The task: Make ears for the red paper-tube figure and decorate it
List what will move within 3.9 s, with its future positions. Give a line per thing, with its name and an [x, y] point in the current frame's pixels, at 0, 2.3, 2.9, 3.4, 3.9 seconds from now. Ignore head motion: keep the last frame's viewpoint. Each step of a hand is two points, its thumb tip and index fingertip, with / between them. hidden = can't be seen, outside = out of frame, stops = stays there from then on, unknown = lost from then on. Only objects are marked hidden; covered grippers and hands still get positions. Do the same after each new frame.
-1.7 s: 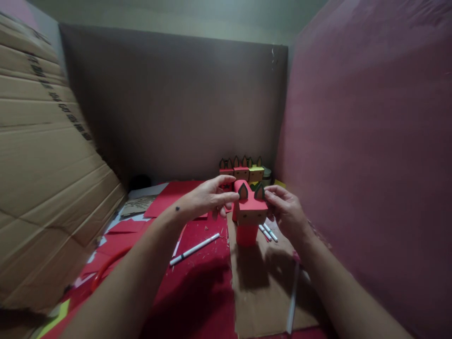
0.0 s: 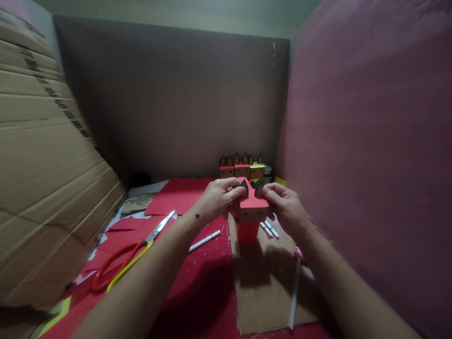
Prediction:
red paper-tube animal figure with cardboard face: [249, 213] [248, 212] [242, 206] [244, 205] [245, 204]
left hand: [246, 190]/[244, 198] [246, 235]/[242, 208] [244, 226]/[238, 211] unknown

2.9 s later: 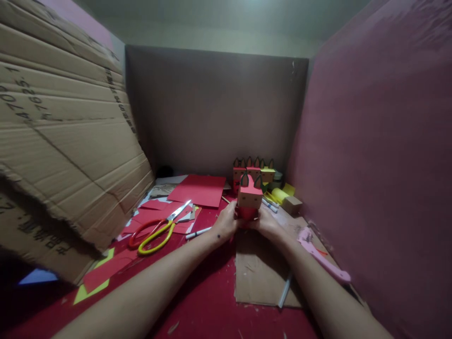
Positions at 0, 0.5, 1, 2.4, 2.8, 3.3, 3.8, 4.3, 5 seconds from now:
white marker with green tip: [199, 233] [199, 233] [199, 233] [199, 233] [199, 233] [199, 233] [199, 233] [208, 226] [214, 218]

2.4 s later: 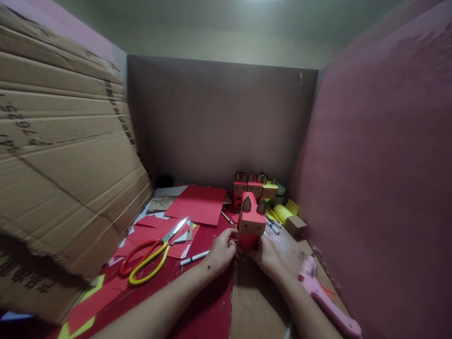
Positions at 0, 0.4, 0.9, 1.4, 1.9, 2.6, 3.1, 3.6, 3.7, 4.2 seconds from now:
white marker with green tip: [197, 257] [197, 257] [197, 257] [197, 257] [205, 252] [211, 248] [231, 264] [233, 273] [232, 273] [232, 277]
left hand: [237, 245]/[241, 236] [227, 238]/[231, 226] [177, 236]/[180, 224] [170, 231]/[175, 225] [196, 255]/[199, 254] [201, 259]/[208, 260] [213, 280]/[216, 279] [213, 281]/[210, 295] [213, 280]/[207, 295] [210, 287]/[210, 302]
right hand: [243, 237]/[243, 229] [245, 240]/[245, 232] [249, 243]/[250, 235] [258, 250]/[255, 246] [259, 256]/[256, 251] [263, 249]/[262, 249] [228, 261]/[223, 266] [226, 263]/[216, 281] [225, 264]/[216, 276] [220, 268]/[217, 280]

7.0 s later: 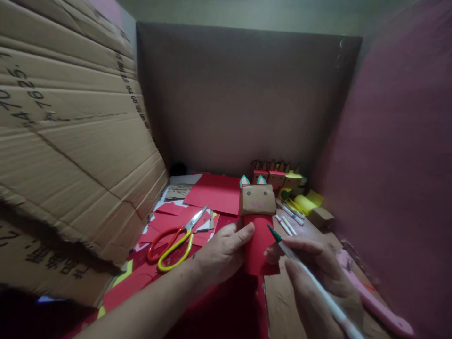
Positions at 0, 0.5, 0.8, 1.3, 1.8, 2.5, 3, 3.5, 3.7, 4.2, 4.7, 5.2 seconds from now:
red paper-tube animal figure with cardboard face: [258, 223] [254, 228] [255, 230] [254, 233] [251, 230] [250, 228] [249, 229] [246, 226] [248, 228] [252, 231] [255, 232] [256, 233]
white marker with green tip: [314, 282] [293, 279] [283, 288] [281, 289] [274, 286] [275, 286] [273, 291] [275, 294] [279, 292] [282, 294] [285, 295] [287, 292]
left hand: [259, 225]/[271, 227] [247, 225]/[264, 230] [247, 229]/[265, 240] [240, 230]/[265, 236] [238, 229]/[261, 235] [238, 229]/[259, 234] [235, 228]/[257, 235] [235, 226]/[256, 230] [235, 228]/[257, 232] [239, 230]/[262, 233] [243, 230]/[265, 237] [244, 230]/[266, 238]
right hand: [285, 266]/[285, 250] [275, 266]/[273, 250] [271, 276]/[264, 263] [270, 281]/[266, 268] [265, 288]/[261, 273] [267, 276]/[259, 265] [271, 290]/[259, 272] [264, 287]/[260, 269] [274, 290]/[265, 271] [275, 287]/[267, 269] [276, 287]/[270, 268] [275, 281]/[270, 265]

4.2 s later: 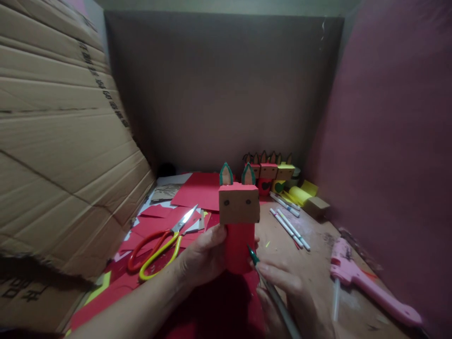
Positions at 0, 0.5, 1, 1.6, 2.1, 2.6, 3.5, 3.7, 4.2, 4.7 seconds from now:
red paper-tube animal figure with cardboard face: [239, 226] [244, 227] [245, 228] [245, 230] [245, 229] [247, 231] [250, 236] stops
white marker with green tip: [275, 296] [278, 297] [280, 293] [283, 296] [285, 297] [286, 299] [292, 298] stops
left hand: [225, 227]/[251, 228] [229, 227]/[255, 232] [230, 227]/[257, 233] [229, 226]/[255, 232] [229, 226]/[255, 232] [231, 229]/[256, 233] [233, 234]/[260, 238] [233, 234]/[259, 236] [233, 235]/[257, 233] [233, 233]/[256, 233]
right hand: [268, 288]/[258, 268] [268, 288]/[260, 267] [267, 281]/[260, 263] [269, 281]/[263, 263] [269, 280]/[263, 264] [264, 278]/[261, 274] [269, 274]/[273, 271] stops

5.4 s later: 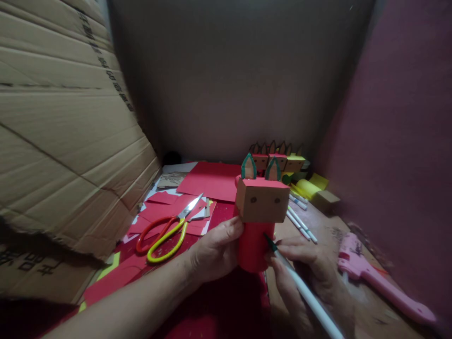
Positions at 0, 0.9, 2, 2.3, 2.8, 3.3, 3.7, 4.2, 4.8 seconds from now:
white marker with green tip: [303, 287] [299, 288] [302, 290] [301, 290] [294, 292] [301, 292] [306, 291] [306, 292] [310, 290]
right hand: [277, 262]/[282, 256] [277, 260]/[281, 255] [277, 263]/[278, 259] [276, 263]/[276, 258] [272, 269]/[270, 261] unknown

